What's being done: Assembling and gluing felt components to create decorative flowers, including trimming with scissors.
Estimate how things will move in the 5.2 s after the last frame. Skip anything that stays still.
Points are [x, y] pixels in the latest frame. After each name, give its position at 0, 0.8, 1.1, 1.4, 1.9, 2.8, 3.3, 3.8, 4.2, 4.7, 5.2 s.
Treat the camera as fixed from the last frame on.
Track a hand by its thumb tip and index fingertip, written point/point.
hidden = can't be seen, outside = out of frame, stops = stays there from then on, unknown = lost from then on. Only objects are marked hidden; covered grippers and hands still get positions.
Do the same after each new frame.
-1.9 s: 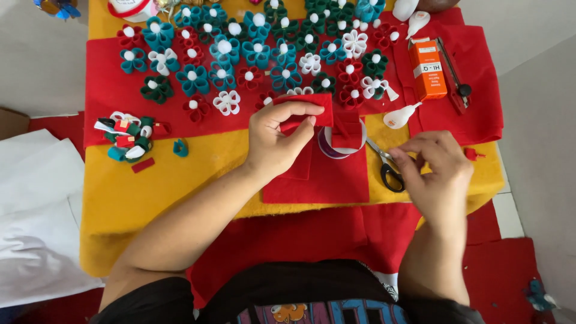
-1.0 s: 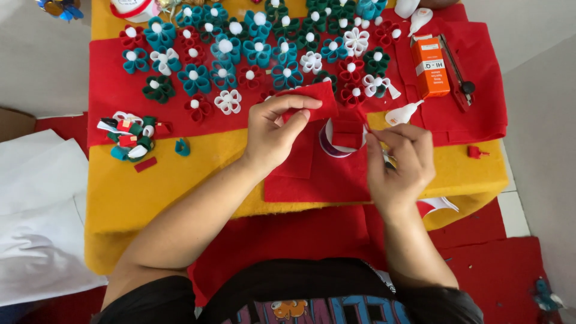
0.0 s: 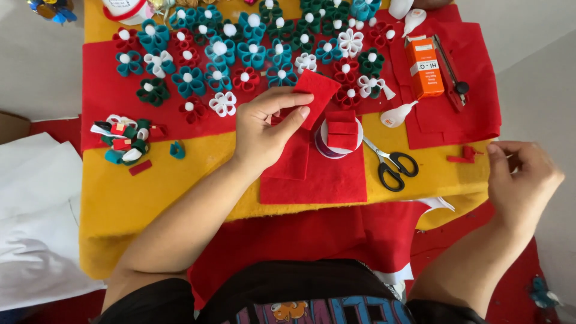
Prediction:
black-handled scissors: [387, 161] [502, 227] [551, 237] [478, 169] [407, 132] [418, 117] [443, 132] [350, 190] [339, 178] [339, 171] [336, 170]
folded red felt piece: [315, 93] [302, 88] [302, 85] [315, 94] [328, 118] [346, 136] [334, 114] [342, 127] [339, 131] stops
left hand: [308, 110]/[310, 97] [305, 108]/[309, 92] [306, 108]/[316, 94] [308, 122]/[328, 89] [334, 154]/[345, 118] [329, 141]/[344, 128] [319, 120]/[328, 106] [334, 135]/[337, 118] [340, 140]/[338, 130] stops
right hand: [495, 144]/[496, 148] [483, 237]/[477, 221] [510, 218]/[485, 212] [433, 186]/[425, 150] [347, 139]/[381, 119] [361, 133]/[394, 99] [395, 136]/[412, 120] [347, 212]/[327, 194] [327, 203]/[317, 191] [339, 192]/[321, 192] [332, 189]/[319, 185]

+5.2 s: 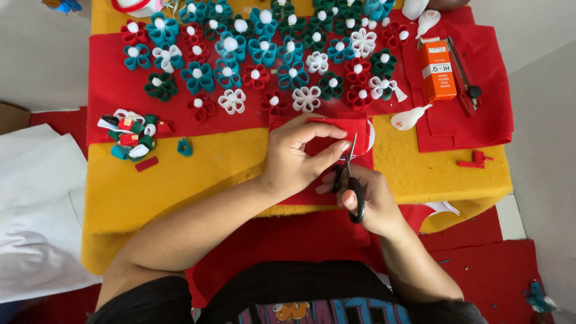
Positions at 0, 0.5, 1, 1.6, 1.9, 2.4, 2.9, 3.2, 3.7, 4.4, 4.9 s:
black-handled scissors: [348, 175] [350, 176] [349, 174] [346, 170] [346, 168] [347, 169] [348, 164] [347, 162] [350, 160] [351, 154] [351, 153]
left hand: [348, 141]/[346, 131] [349, 143]/[349, 130] [350, 143]/[351, 129] [346, 140]/[347, 127] [346, 134]/[349, 127] [346, 139]/[349, 128] [346, 137]/[348, 125] [347, 136]/[349, 124] [349, 139]/[352, 127] [351, 136]/[353, 124] [352, 134]/[356, 124]
right hand: [340, 192]/[324, 186] [340, 193]/[333, 198] [342, 189]/[325, 193] [336, 190]/[326, 190] [335, 189]/[326, 188] [342, 185]/[325, 186] [340, 179]/[328, 184] [337, 180]/[329, 184] [340, 173]/[331, 182] [343, 163]/[336, 176] [340, 163]/[336, 178]

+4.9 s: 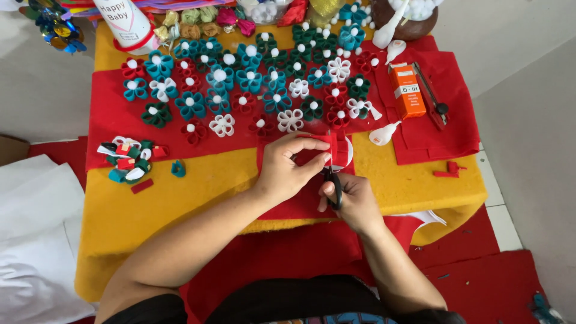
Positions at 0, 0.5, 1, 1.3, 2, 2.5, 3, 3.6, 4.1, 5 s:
left hand: [329, 154]/[331, 145] [312, 141]/[325, 136] [321, 147]/[324, 136] [326, 153]/[328, 141] [325, 153]/[302, 122] [326, 153]/[327, 153] [325, 153]/[330, 148] [318, 146]/[318, 161] [323, 145]/[317, 165] [325, 147]/[319, 166]
right hand: [322, 180]/[320, 195] [331, 184]/[315, 193] [326, 194]/[313, 194] [323, 191]/[309, 193] [321, 190]/[314, 196] [322, 194]/[314, 198] [320, 196]/[314, 201] [317, 196]/[314, 201] [320, 194]/[314, 201] [323, 188]/[319, 197]

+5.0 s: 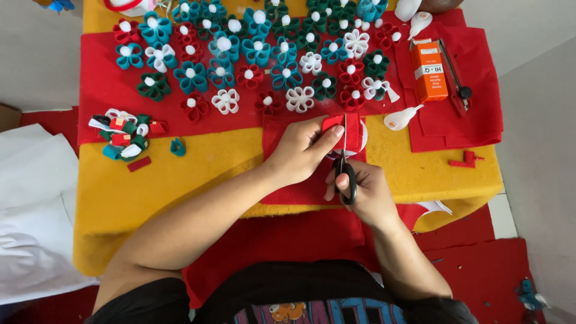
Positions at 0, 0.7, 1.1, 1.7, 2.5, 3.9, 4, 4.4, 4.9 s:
black-handled scissors: [344, 158] [347, 156] [349, 157] [347, 154] [362, 162] [352, 182] [348, 182] [346, 181] [344, 178]
folded red felt piece: [338, 129] [340, 130] [339, 134] [337, 132] [335, 132] [339, 126] [342, 131] [347, 138] [348, 136]
left hand: [340, 128]/[330, 148] [340, 126]/[330, 149] [344, 132]/[335, 152] [341, 129]/[333, 149] [340, 129]/[328, 154] [337, 131]/[323, 149] [342, 136]/[327, 152] [346, 144]/[331, 156] [348, 144]/[330, 156]
right hand: [334, 172]/[328, 181] [339, 168]/[331, 178] [345, 166]/[330, 178] [338, 166]/[332, 177] [348, 176]/[338, 170] [341, 204]/[329, 189] [336, 203]/[325, 191] [331, 201]/[322, 191] [335, 198]/[320, 194]

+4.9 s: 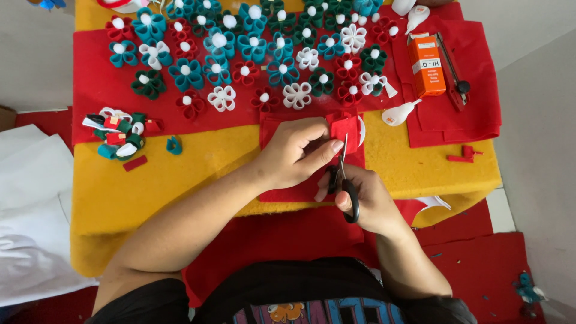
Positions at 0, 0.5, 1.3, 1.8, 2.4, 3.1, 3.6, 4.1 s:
black-handled scissors: [342, 175] [342, 172] [340, 164] [343, 164] [341, 161] [342, 156] stops
left hand: [345, 140]/[327, 153] [344, 140]/[329, 153] [336, 129]/[327, 147] [339, 129]/[328, 150] [336, 124]/[327, 141] [337, 123]/[330, 139] stops
right hand: [332, 195]/[318, 191] [334, 192]/[320, 188] [324, 179]/[321, 187] [332, 179]/[323, 182] [327, 177]/[326, 184] [329, 171]/[324, 179] [335, 168]/[323, 174] [331, 167]/[324, 176]

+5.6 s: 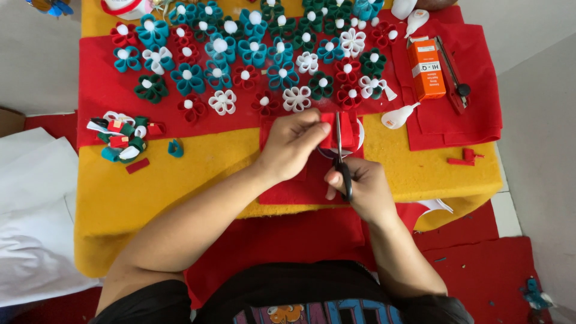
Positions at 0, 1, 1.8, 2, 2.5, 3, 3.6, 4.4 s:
black-handled scissors: [340, 157] [393, 155] stops
folded red felt piece: [327, 126] [332, 152] [478, 148] [459, 153] stops
stack of red felt strips: [347, 131] [347, 131] [347, 131] [347, 131] [347, 131] [347, 131] [306, 154] [314, 152]
left hand: [328, 126]/[319, 144] [328, 154]/[307, 166] [326, 160]/[312, 173] [316, 133]/[304, 150] [312, 118]/[312, 112] [277, 96]/[284, 95] [257, 81]/[257, 75] [304, 173]/[313, 123]
right hand: [325, 172]/[328, 184] [385, 169]/[386, 162] [494, 148]/[490, 147] [464, 155]/[472, 161] [396, 153]/[402, 149] [308, 153]/[348, 98] [295, 173]/[317, 109] [314, 171]/[334, 167]

